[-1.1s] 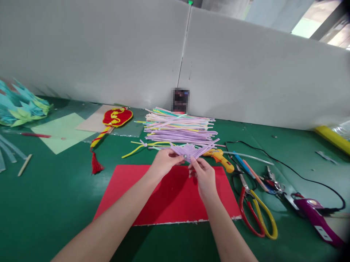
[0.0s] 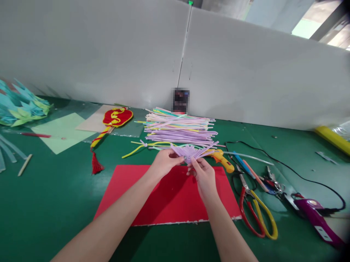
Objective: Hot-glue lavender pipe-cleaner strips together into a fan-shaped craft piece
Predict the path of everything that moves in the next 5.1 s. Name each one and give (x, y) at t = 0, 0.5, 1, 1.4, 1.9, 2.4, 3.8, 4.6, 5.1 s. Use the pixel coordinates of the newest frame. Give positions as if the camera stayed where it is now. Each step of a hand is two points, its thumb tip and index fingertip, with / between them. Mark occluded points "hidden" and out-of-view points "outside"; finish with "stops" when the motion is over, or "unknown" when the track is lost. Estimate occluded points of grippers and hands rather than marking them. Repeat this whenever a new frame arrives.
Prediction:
left hand: (186, 158)/(186, 156) (188, 160)/(187, 159) (187, 161)/(187, 158) (186, 161)/(187, 158) (184, 160)/(185, 157) (182, 161)/(184, 157) (183, 165)/(185, 161) stops
right hand: (193, 159)/(192, 162) (192, 159)/(191, 161) (192, 159)/(192, 160) (194, 158)/(193, 160) (194, 158)/(191, 159) (196, 157)/(193, 160) (194, 158)/(191, 160) (187, 161)/(186, 163) (186, 162)/(186, 165)

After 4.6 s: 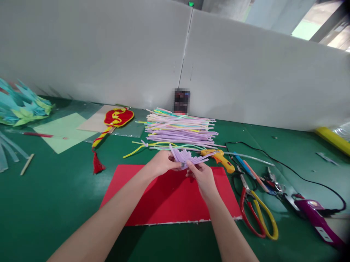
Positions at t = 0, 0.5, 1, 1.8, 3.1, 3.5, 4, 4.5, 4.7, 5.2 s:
left hand: (185, 165)/(186, 162) (186, 165)/(186, 161) (182, 159)/(184, 158) (181, 154)/(181, 154) (177, 153)/(181, 151) (178, 150)/(179, 152) (178, 151)/(178, 153) stops

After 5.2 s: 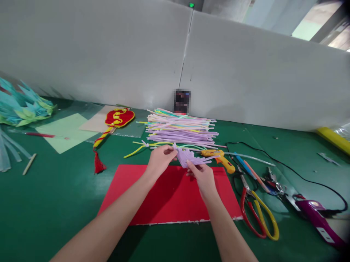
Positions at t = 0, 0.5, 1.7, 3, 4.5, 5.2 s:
left hand: (176, 152)/(177, 153) (178, 148)/(177, 150) (175, 146)/(176, 151) (177, 146)/(179, 151) (180, 157)/(180, 154) (187, 161)/(186, 158)

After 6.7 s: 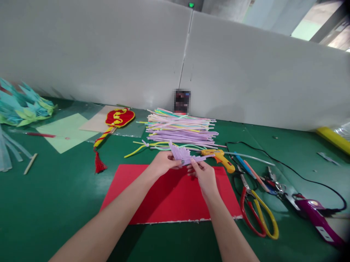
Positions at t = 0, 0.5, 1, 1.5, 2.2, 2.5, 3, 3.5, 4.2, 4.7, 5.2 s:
fan-shaped bunch of lavender pipe cleaners: (183, 156) (183, 156) (183, 155) (181, 156) (182, 156) (183, 156) (175, 174) (177, 176) (177, 163) (179, 162) (174, 156)
left hand: (184, 163)/(184, 160) (183, 162)/(184, 159) (183, 163)/(184, 159) (182, 164)/(182, 160) (183, 163)/(183, 159) (186, 164)/(186, 159) (175, 154)/(174, 153) (173, 177)/(172, 176) (177, 167)/(173, 166) (181, 165)/(176, 164) (177, 158)/(174, 158)
right hand: (192, 159)/(189, 165) (191, 159)/(190, 165) (193, 159)/(191, 163) (192, 159)/(191, 164) (191, 160)/(190, 160) (191, 160)/(190, 161) (184, 170)/(182, 173) (182, 171)/(181, 174) (204, 156)/(200, 162) (188, 167)/(186, 168) (189, 167)/(188, 174)

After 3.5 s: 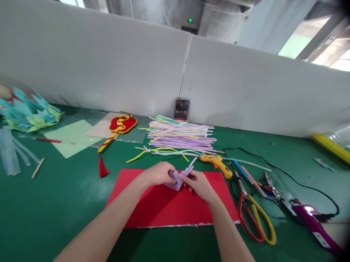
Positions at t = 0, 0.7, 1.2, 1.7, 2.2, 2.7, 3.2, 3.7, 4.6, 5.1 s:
fan-shaped bunch of lavender pipe cleaners: (177, 180) (177, 168) (179, 167) (174, 161) (177, 163) (174, 157) stops
single bent lavender pipe cleaner: hidden hidden hidden (181, 180) (166, 188) stops
yellow hot glue gun: (217, 162) (217, 162) (217, 162) (217, 162) (215, 161) (221, 155) (209, 158) (207, 158) stops
left hand: (173, 182)/(172, 181) (177, 172)/(173, 171) (181, 170)/(176, 169) (177, 163)/(174, 164) (180, 164)/(179, 163) (177, 158)/(177, 158) (179, 157)/(176, 153) stops
right hand: (181, 175)/(181, 179) (203, 162)/(199, 167) (188, 172)/(186, 173) (188, 172)/(188, 179) (214, 164)/(223, 164) (215, 163)/(226, 161) (201, 166)/(210, 167) (202, 166)/(210, 170) stops

